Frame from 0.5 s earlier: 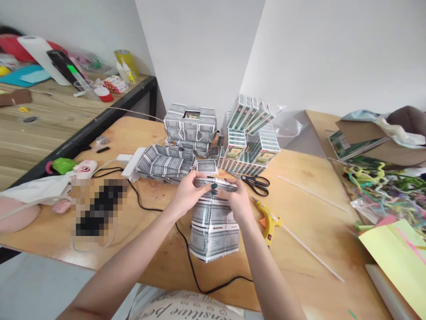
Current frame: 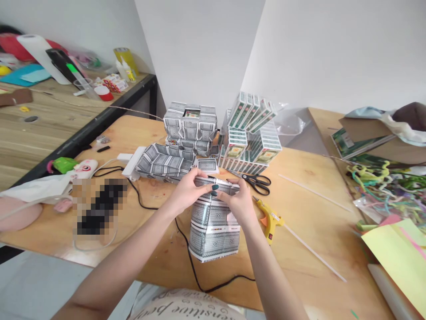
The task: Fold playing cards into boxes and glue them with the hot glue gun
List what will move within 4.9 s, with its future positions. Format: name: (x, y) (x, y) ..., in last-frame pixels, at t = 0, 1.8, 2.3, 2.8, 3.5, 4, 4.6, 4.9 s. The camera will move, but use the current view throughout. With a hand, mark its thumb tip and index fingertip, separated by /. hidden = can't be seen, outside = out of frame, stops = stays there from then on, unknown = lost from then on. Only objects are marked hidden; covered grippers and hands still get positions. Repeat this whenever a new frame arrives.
grey patterned playing-card box: (214, 220) (219, 212) (216, 214) (205, 204) (209, 201) (203, 202) (203, 203) (203, 205)
left hand: (214, 185)/(207, 181) (221, 185)/(212, 174) (222, 186)/(210, 182) (217, 186)/(217, 177) (235, 200)/(240, 173) (231, 212)/(232, 178) stops

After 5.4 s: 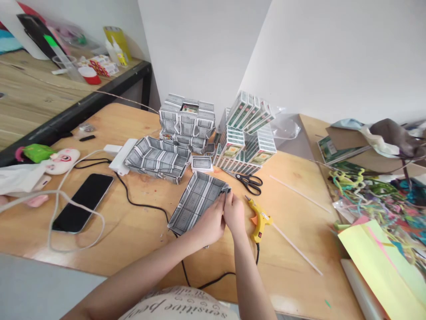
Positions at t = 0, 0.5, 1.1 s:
right hand: (229, 191)/(223, 203) (225, 190)/(220, 190) (223, 189)/(217, 194)

